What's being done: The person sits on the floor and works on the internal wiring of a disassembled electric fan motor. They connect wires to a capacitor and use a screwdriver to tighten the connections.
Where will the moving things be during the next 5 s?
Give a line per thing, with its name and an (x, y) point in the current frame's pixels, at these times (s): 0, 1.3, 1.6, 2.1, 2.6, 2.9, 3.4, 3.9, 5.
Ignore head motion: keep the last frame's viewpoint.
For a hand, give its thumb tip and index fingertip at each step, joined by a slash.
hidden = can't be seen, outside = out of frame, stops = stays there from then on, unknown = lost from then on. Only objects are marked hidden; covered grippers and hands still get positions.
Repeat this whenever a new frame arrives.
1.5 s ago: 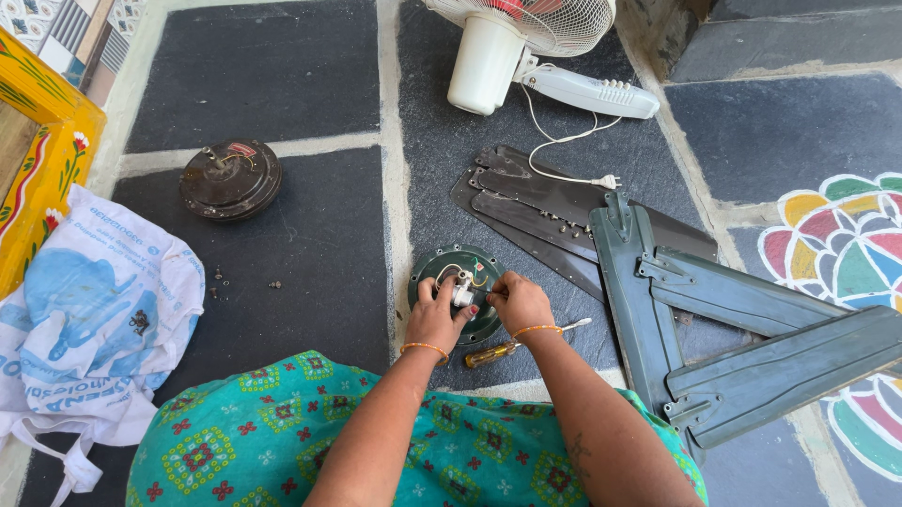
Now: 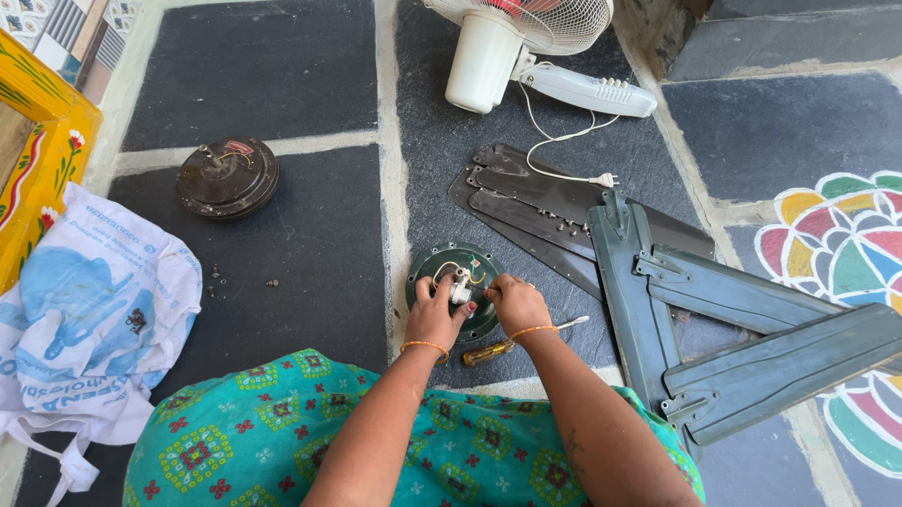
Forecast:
green ceiling fan motor with capacitor: (454, 290) (454, 291) (455, 291) (454, 291) (451, 293) (450, 295) (473, 315) (473, 315) (509, 298)
small orange screwdriver: (492, 292) (491, 293) (490, 292) (489, 292) (483, 293) (496, 295) (574, 323) (597, 349) (563, 302)
left hand: (473, 306)/(451, 276) (472, 309)/(450, 278) (472, 310)/(451, 278) (473, 308)/(452, 276) (469, 312)/(448, 279) (470, 311)/(449, 275) (431, 349)/(408, 297) (416, 375)/(397, 316) (496, 313)/(494, 274)
right hand: (487, 292)/(496, 292) (484, 293)/(493, 294) (484, 291)/(493, 295) (484, 291)/(493, 293) (479, 292)/(488, 298) (486, 296)/(495, 296) (571, 331)/(570, 322) (600, 352)/(597, 341) (555, 304)/(557, 297)

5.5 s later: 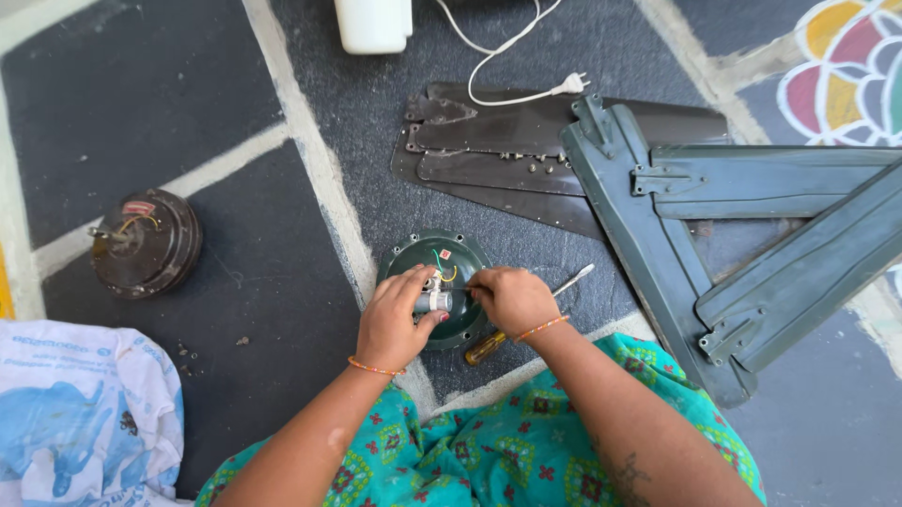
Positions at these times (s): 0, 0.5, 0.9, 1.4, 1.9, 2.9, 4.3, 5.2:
right hand: (475, 292)/(474, 288) (474, 300)/(473, 295) (475, 301)/(474, 295) (477, 301)/(475, 295) (475, 303)/(473, 297) (471, 306)/(468, 289) (464, 316)/(476, 307) (462, 312)/(472, 304)

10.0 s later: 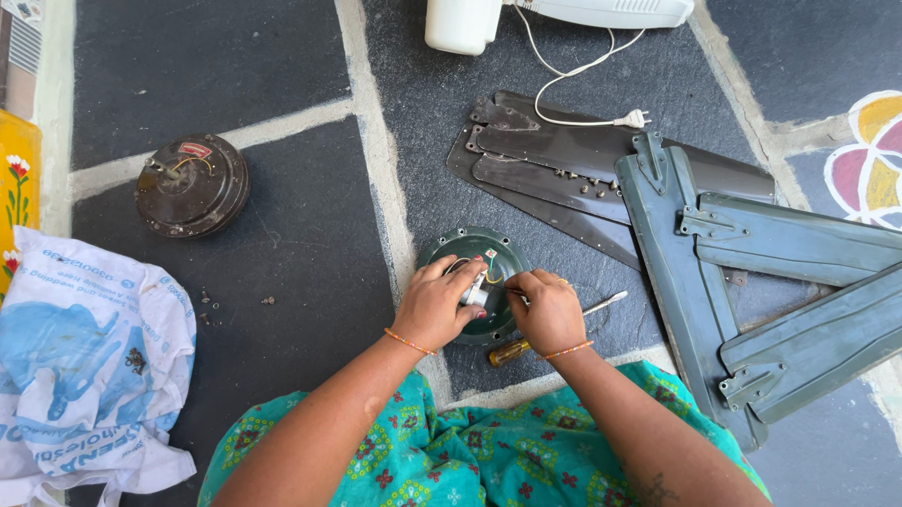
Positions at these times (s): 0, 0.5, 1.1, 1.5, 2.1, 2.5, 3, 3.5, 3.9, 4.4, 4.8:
right hand: (510, 295)/(510, 287) (509, 299)/(514, 290) (510, 299)/(513, 291) (511, 298)/(514, 290) (508, 296)/(512, 287) (506, 290)/(512, 290) (508, 299)/(510, 289) (505, 297)/(508, 290) (504, 295)/(505, 305) (503, 299)/(506, 289) (495, 304)/(505, 302)

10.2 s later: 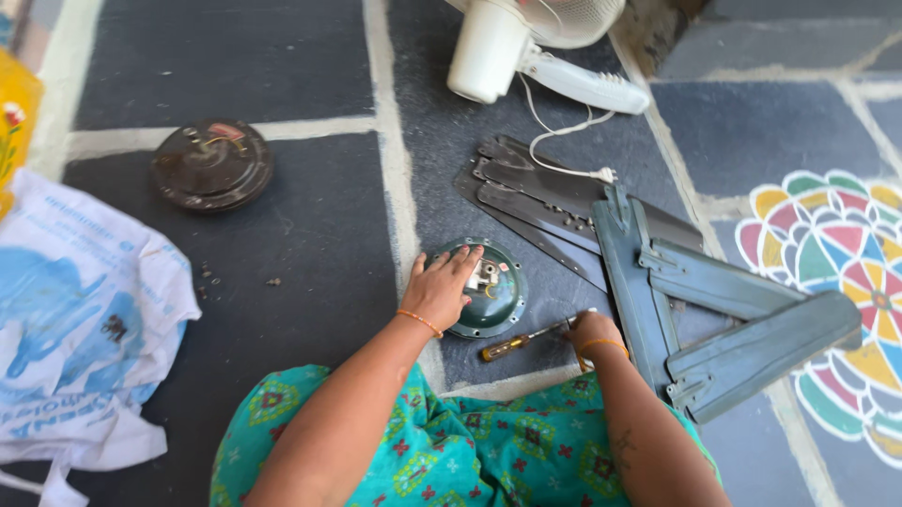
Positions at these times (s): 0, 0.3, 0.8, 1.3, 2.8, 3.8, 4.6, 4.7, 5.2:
green ceiling fan motor with capacitor: (476, 287) (482, 286) (501, 288) (501, 288) (505, 281) (487, 284) (498, 280) stops
small orange screwdriver: (568, 325) (570, 329) (574, 343) (579, 357) stops
left hand: (468, 299)/(479, 248) (451, 321)/(451, 270) (443, 258)/(430, 231) (446, 211)/(431, 199) (511, 338)/(509, 296) (483, 287)/(440, 239) (489, 317)/(460, 253) stops
right hand: (563, 335)/(572, 329) (565, 345)/(572, 329) (530, 352)/(534, 345) (342, 295)/(343, 284) (630, 300)/(631, 289) (588, 308)/(586, 300) (547, 303)/(549, 305) (545, 304)/(546, 307) (541, 312)/(545, 316)

